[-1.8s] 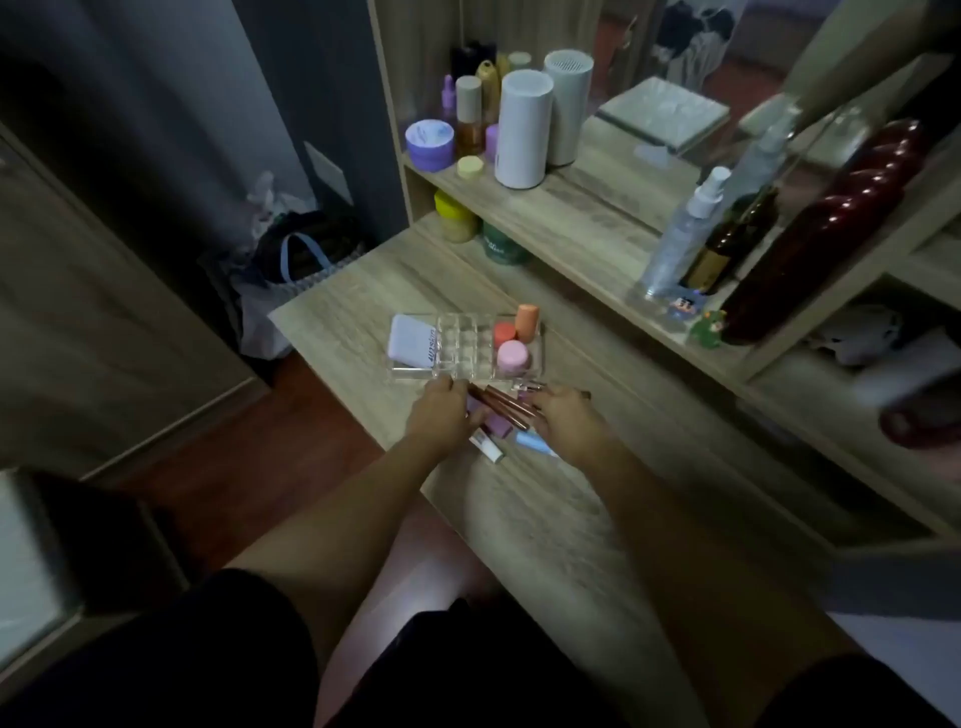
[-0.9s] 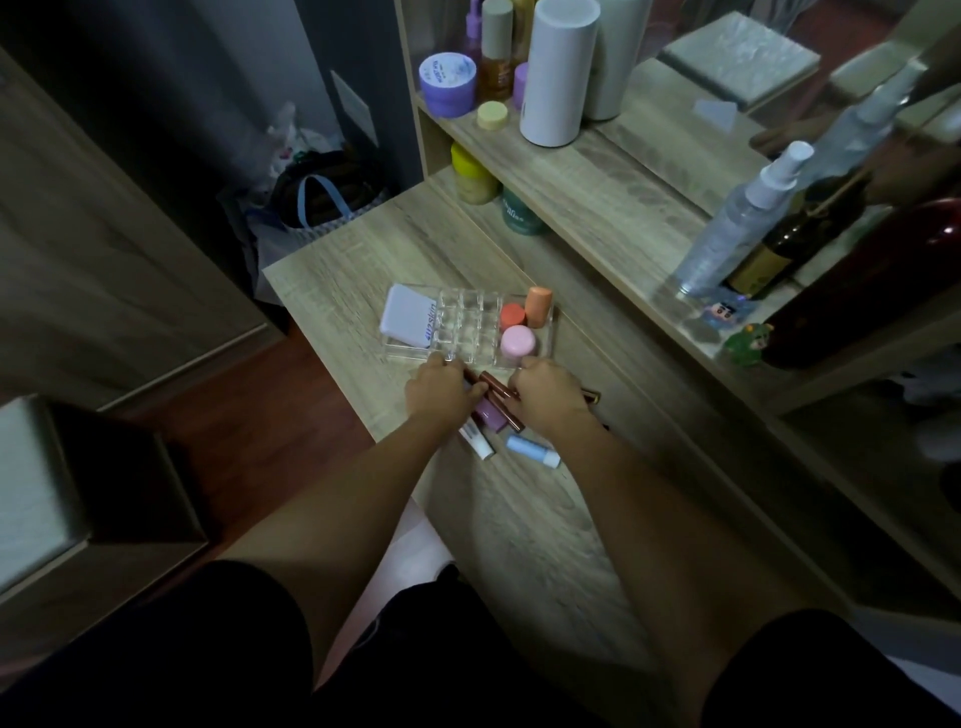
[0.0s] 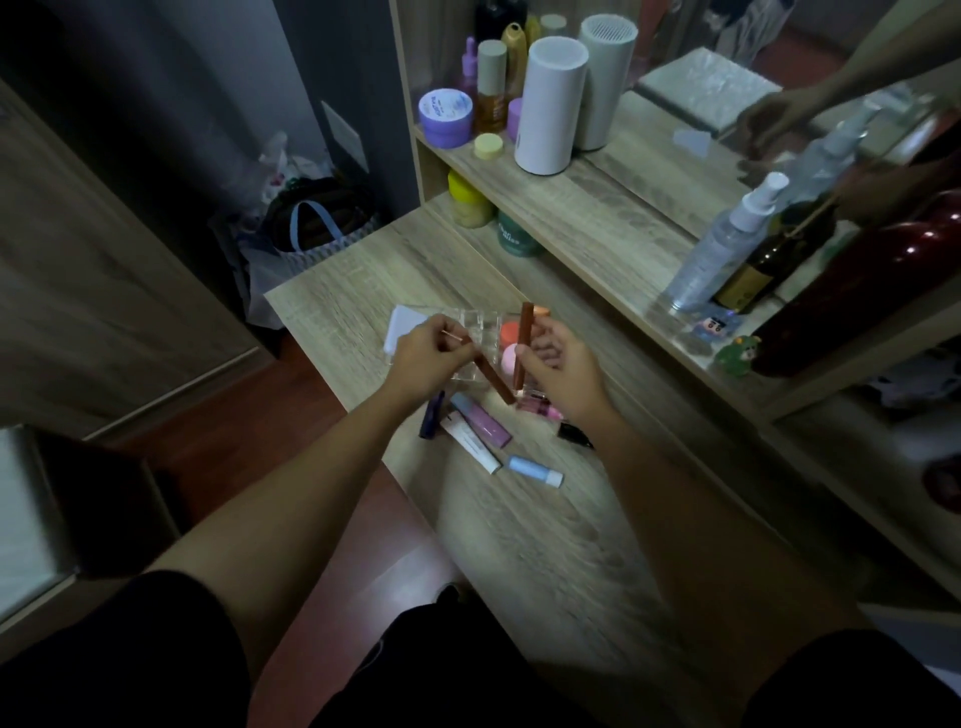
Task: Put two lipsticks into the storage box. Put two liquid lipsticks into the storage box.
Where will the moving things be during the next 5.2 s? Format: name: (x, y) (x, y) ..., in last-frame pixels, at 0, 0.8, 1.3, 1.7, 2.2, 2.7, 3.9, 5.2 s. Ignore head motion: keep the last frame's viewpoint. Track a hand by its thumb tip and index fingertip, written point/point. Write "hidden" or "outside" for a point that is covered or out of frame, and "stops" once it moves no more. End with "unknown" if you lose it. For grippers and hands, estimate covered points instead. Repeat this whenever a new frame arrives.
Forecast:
slim brown lipstick: (493, 377) (443, 301) stops
slim brown lipstick: (522, 344) (471, 306) stops
mauve liquid lipstick with blue cap: (480, 419) (480, 419) (480, 419) (480, 419) (480, 419) (490, 425) (433, 329) (447, 332)
liquid lipstick with silver cap: (529, 396) (529, 396) (529, 396) (529, 396) (529, 396) (533, 387) (508, 292) (490, 303)
left hand: (475, 347)/(467, 343) (442, 301)/(444, 290) (446, 307)/(448, 296) (442, 311)/(444, 289) (463, 399)/(480, 389) (470, 409)/(472, 406) (432, 322)/(424, 309) (450, 327)/(439, 314)
right hand: (519, 352)/(522, 328) (472, 327)/(473, 310) (469, 324)/(472, 306) (469, 327)/(474, 302) (565, 364)/(559, 361) (563, 396)/(557, 391) (503, 306)/(505, 298) (490, 318)/(493, 297)

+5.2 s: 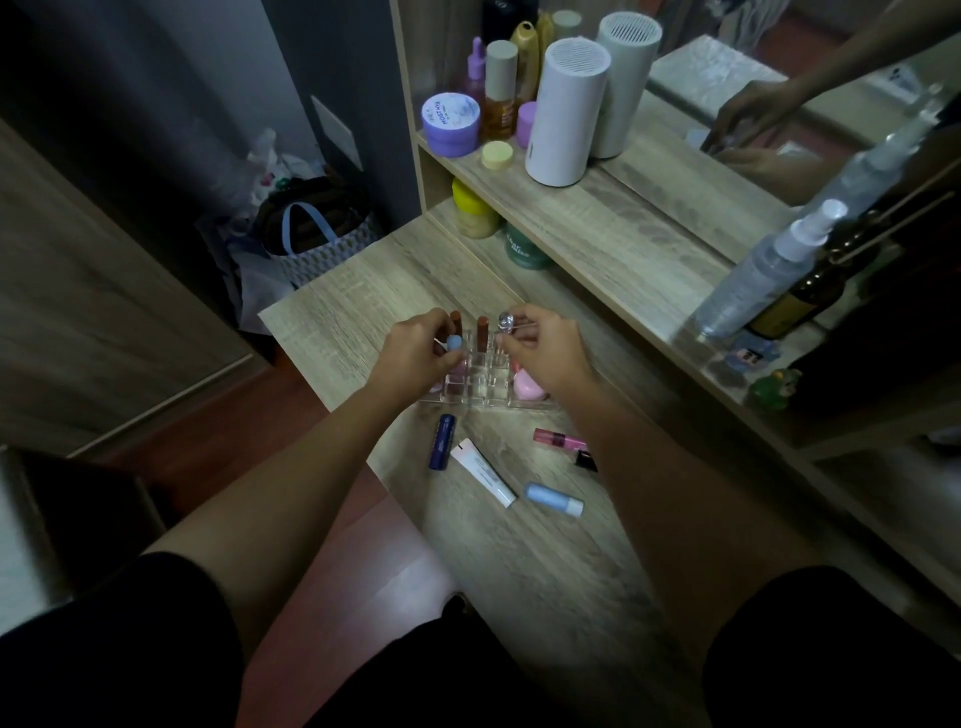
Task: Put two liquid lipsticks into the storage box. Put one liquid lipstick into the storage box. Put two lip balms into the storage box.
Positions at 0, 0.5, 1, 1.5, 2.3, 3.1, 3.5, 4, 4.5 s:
white cosmetic tube: (483, 471) (483, 471) (483, 471) (499, 484) (469, 359) (477, 361) (479, 360) (479, 364) (476, 354)
pink liquid lipstick: (560, 441) (560, 441) (560, 441) (544, 441) (542, 344) (504, 356) stops
left hand: (459, 352)/(448, 338) (461, 353)/(447, 338) (461, 375)/(446, 364) (482, 463)/(498, 452) (456, 359)/(456, 338) (474, 342)/(477, 338) (478, 341)/(474, 339) (483, 347)/(478, 333) (456, 440)/(433, 433)
right hand: (501, 341)/(504, 318) (503, 339)/(502, 308) (528, 371)/(529, 348) (546, 446)/(539, 431) (548, 350)/(552, 318) (507, 363)/(508, 336) (505, 369)/(510, 343) (526, 379)/(527, 360) (548, 474)/(545, 448)

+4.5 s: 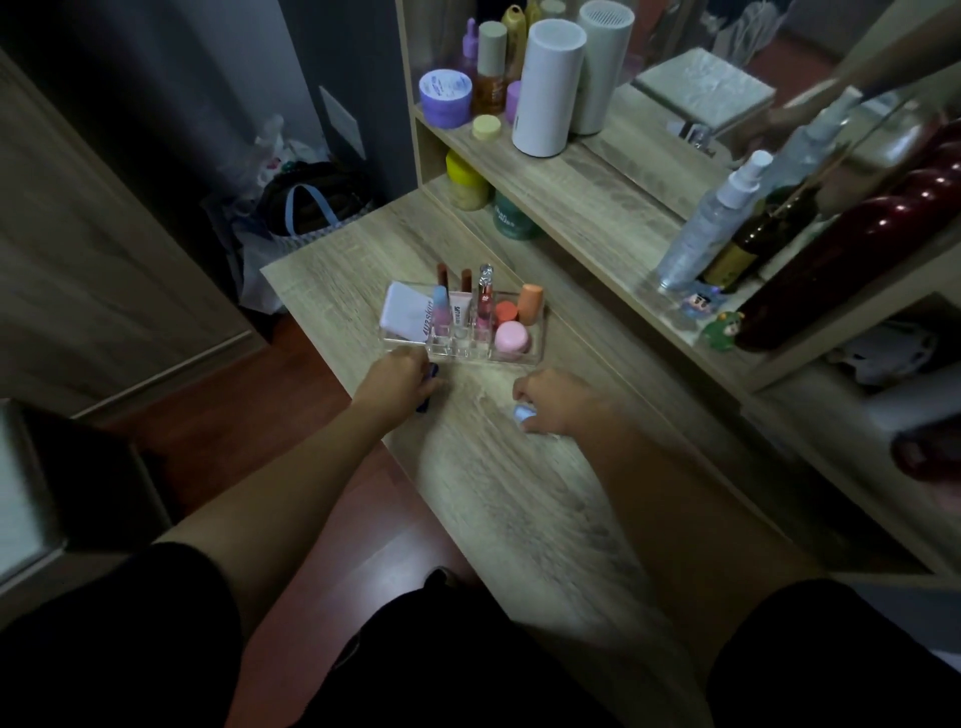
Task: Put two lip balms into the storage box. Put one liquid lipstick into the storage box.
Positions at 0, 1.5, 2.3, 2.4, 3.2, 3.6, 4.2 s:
navy lip balm: (426, 387) (434, 312) (438, 325) stops
light blue lip balm: (524, 413) (455, 316) (459, 329) stops
black liquid lipstick: (564, 403) (564, 403) (564, 403) (557, 396) (484, 323) (476, 324) (472, 323)
left hand: (439, 382)/(418, 375) (438, 332)/(434, 318) (450, 372)/(442, 367) (461, 392)/(457, 375) (464, 427)/(465, 383) stops
right hand: (522, 416)/(522, 395) (463, 338)/(465, 317) (511, 391)/(520, 354) (522, 410)/(538, 368) (488, 331)/(493, 307) (480, 341)/(483, 320) (480, 340)/(485, 319)

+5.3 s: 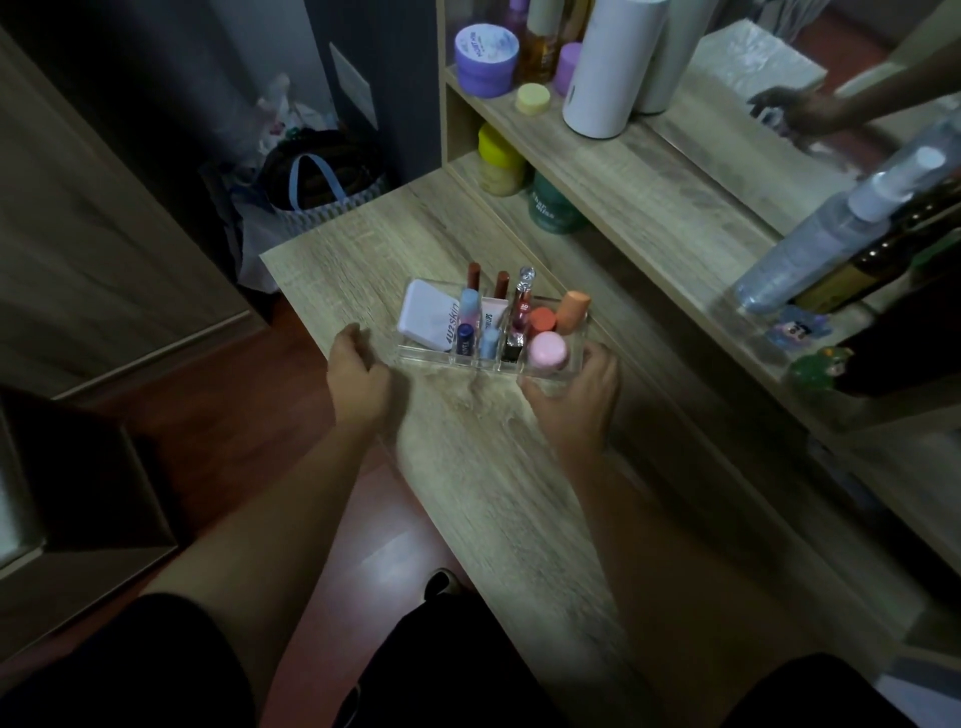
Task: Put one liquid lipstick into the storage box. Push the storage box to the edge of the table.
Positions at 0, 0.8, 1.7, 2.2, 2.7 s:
left hand: (375, 364)/(355, 329) (443, 348)/(449, 304) (619, 442)/(631, 404) (646, 466)/(674, 423) (646, 478)/(654, 411)
right hand: (519, 385)/(577, 349) (542, 395)/(615, 346) (679, 551)/(772, 559) (714, 572)/(787, 577) (717, 582)/(818, 589)

